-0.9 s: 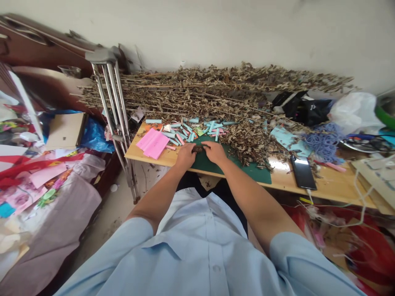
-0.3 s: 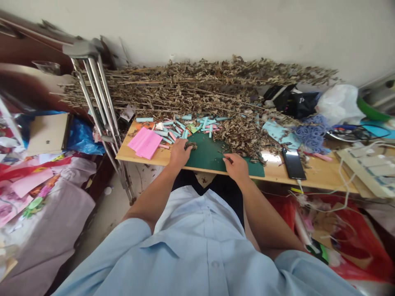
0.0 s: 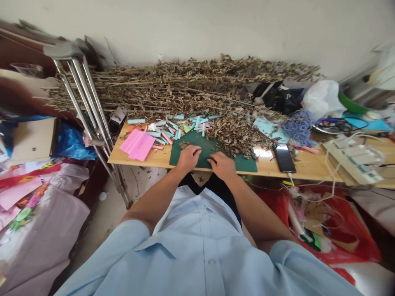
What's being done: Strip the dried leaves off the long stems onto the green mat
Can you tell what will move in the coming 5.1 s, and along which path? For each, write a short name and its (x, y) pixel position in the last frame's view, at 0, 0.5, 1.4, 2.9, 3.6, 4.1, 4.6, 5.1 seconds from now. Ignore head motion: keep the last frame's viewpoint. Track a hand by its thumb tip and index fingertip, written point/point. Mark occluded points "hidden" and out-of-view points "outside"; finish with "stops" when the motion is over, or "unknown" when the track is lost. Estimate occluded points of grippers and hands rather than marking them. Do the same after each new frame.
short dried leafy sprig: hidden (227, 142) (210, 147) (207, 149) stops
left hand: (199, 150)/(201, 149) (206, 153)/(208, 152) (209, 149)/(208, 141) (204, 150)/(207, 145) stops
right hand: (211, 159)/(209, 157) (228, 145)/(230, 137) (212, 145)/(213, 144) (208, 148)/(209, 145) stops

